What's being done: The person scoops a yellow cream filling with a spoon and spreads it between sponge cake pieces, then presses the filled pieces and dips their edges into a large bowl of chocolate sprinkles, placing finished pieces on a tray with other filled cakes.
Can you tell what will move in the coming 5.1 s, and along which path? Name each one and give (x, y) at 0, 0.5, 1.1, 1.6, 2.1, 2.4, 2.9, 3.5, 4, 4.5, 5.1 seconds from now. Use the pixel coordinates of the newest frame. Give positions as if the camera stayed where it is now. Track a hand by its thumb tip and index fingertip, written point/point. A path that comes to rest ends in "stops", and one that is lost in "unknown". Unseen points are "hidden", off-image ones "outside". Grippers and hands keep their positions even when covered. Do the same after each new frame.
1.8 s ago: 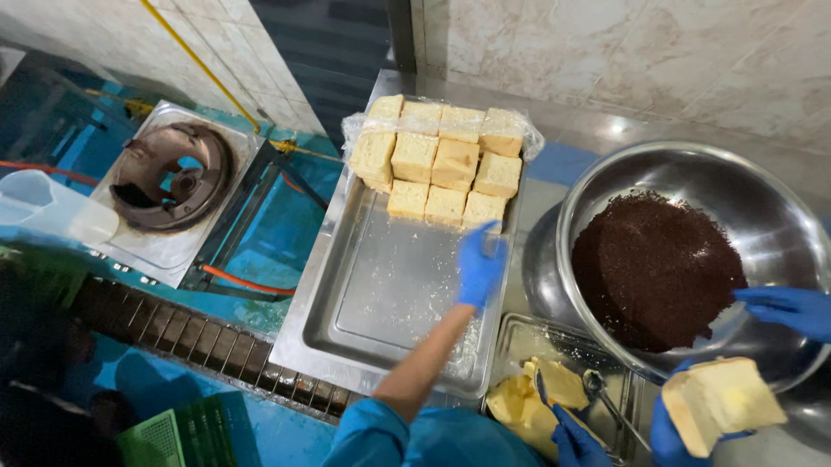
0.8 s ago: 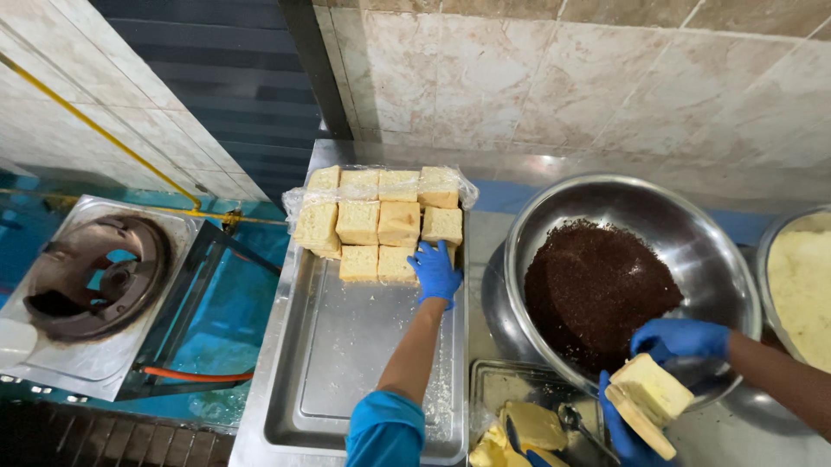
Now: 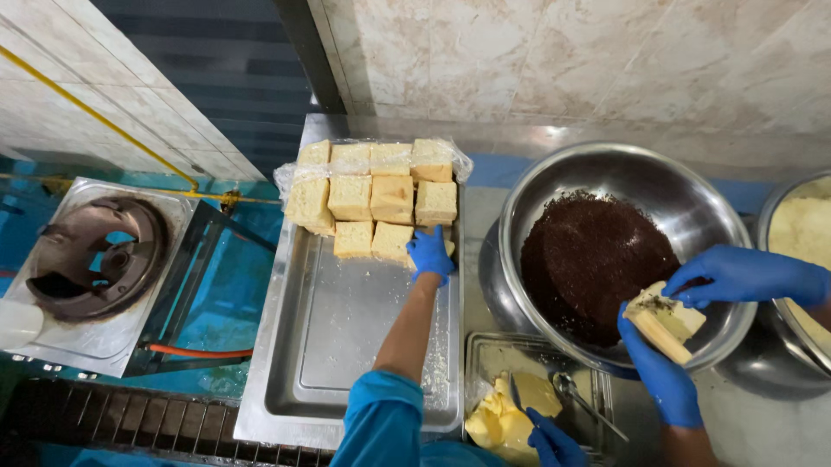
sponge cake piece: (439, 243) (445, 322) (471, 371) (464, 376) (461, 375) (454, 372) (448, 379) (459, 372) (438, 384) (426, 391) (435, 391)
metal spoon: (517, 394) (531, 355) (487, 323) (485, 334) (482, 333) (533, 353) (457, 353) (444, 368) (546, 369) (560, 382) (517, 398)
left hand: (449, 261)/(437, 215) (468, 340)/(427, 290) (468, 375)/(463, 335) (468, 378)/(465, 345) (454, 379)/(457, 344) (455, 382)/(441, 338) (424, 360)/(444, 340) (434, 368)/(448, 349) (421, 365)/(442, 348) (406, 366)/(430, 351) (406, 369)/(434, 347)
right hand: (679, 306)/(664, 297) (678, 271)/(653, 259) (655, 311)/(646, 290) (656, 309)/(638, 288) (653, 308)/(633, 288) (651, 309)/(632, 287) (627, 318)/(612, 296) (444, 405)/(440, 388) (563, 411)/(559, 386) (580, 408)/(565, 393) (563, 422)/(542, 407)

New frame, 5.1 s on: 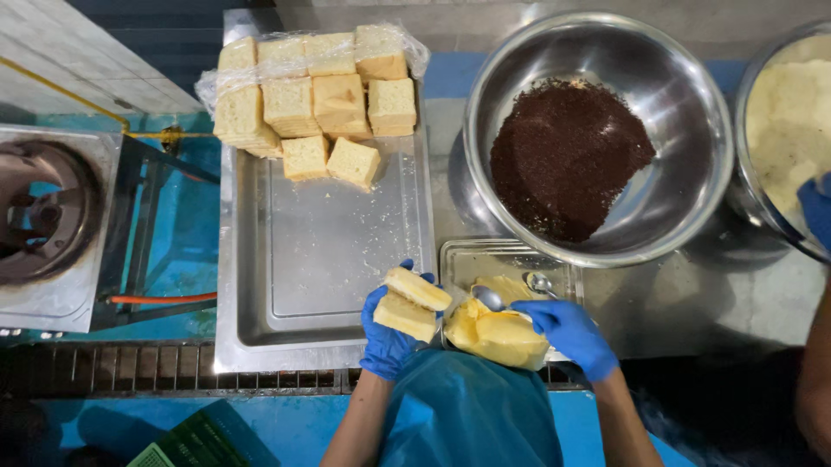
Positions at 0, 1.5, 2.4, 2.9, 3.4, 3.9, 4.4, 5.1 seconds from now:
sponge cake piece: (412, 305) (428, 309) (442, 308) (426, 301) (429, 307) (436, 306) (450, 303) (454, 310)
metal spoon: (492, 301) (439, 335) (446, 322) (437, 327) (534, 283) (484, 298) (476, 322) (468, 301)
left hand: (380, 288)/(407, 263) (400, 285)/(425, 260) (407, 282)/(451, 272) (399, 293)/(411, 267) (397, 292)/(417, 269) (415, 293)/(416, 273) (437, 290)/(435, 271) (446, 293)/(444, 277)
right hand: (536, 317)/(516, 306) (492, 360)/(459, 337) (493, 356)/(469, 330) (479, 359)/(457, 334) (543, 300)/(533, 290) (539, 324)/(514, 303) (518, 348)/(504, 326) (513, 335)/(504, 316)

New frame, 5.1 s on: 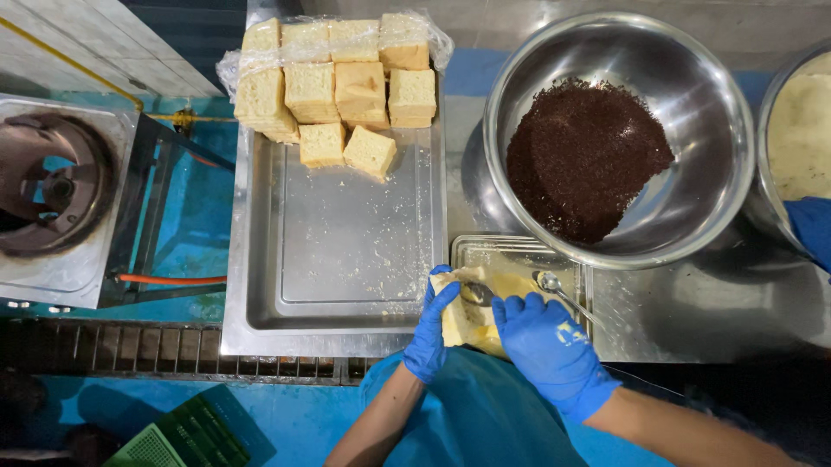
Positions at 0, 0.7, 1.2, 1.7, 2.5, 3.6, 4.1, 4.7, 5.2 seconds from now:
sponge cake piece: (461, 305) (465, 296) (472, 282) (541, 276) (634, 279) (657, 216) stops
sponge cake piece: (370, 153) (370, 153) (370, 153) (370, 153) (370, 153) (374, 148) (403, 191) (444, 268) (452, 264)
metal spoon: (479, 294) (501, 318) (516, 328) (519, 336) (523, 350) (483, 305) (491, 287) (457, 229) (473, 225)
left hand: (455, 287)/(453, 271) (460, 279)/(452, 265) (459, 268)/(453, 253) (505, 247)/(532, 237) (616, 242)/(618, 235) (387, 170)/(355, 117) (416, 197)/(383, 163) (460, 305)/(421, 232) (451, 267)/(438, 228)
right hand: (523, 331)/(514, 312) (536, 335)/(531, 320) (617, 299)/(618, 279) (547, 337)/(532, 304) (678, 283)/(651, 250) (624, 318)/(595, 290) (625, 290)/(599, 261) (636, 235)/(615, 211) (648, 216)/(626, 195)

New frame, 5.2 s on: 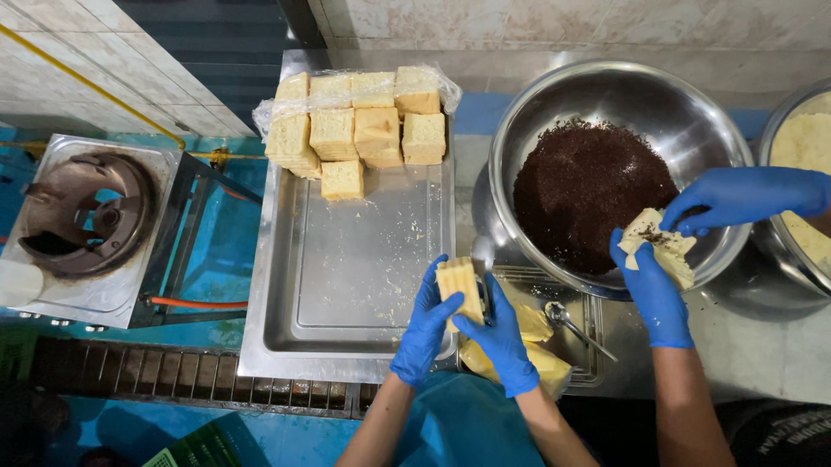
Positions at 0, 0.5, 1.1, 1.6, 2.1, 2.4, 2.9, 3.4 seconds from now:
sponge cake piece: (460, 292) (462, 298) (431, 307) (414, 316) (418, 317) (434, 316) (456, 325) (450, 324)
metal spoon: (483, 256) (479, 255) (510, 288) (553, 311) (519, 329) (487, 316) (477, 332) (480, 338)
left hand: (459, 294)/(447, 257) (461, 301)/(454, 269) (421, 312)/(416, 284) (404, 320)/(405, 294) (408, 328)/(407, 298) (428, 328)/(416, 292) (454, 339)/(440, 296) (443, 342)/(447, 303)
right hand: (656, 249)/(633, 228) (654, 251)/(632, 230) (648, 254)/(630, 229) (647, 256)/(631, 231) (559, 335)/(542, 324) (530, 344)/(513, 328) (517, 358)/(499, 334) (530, 361)/(501, 335)

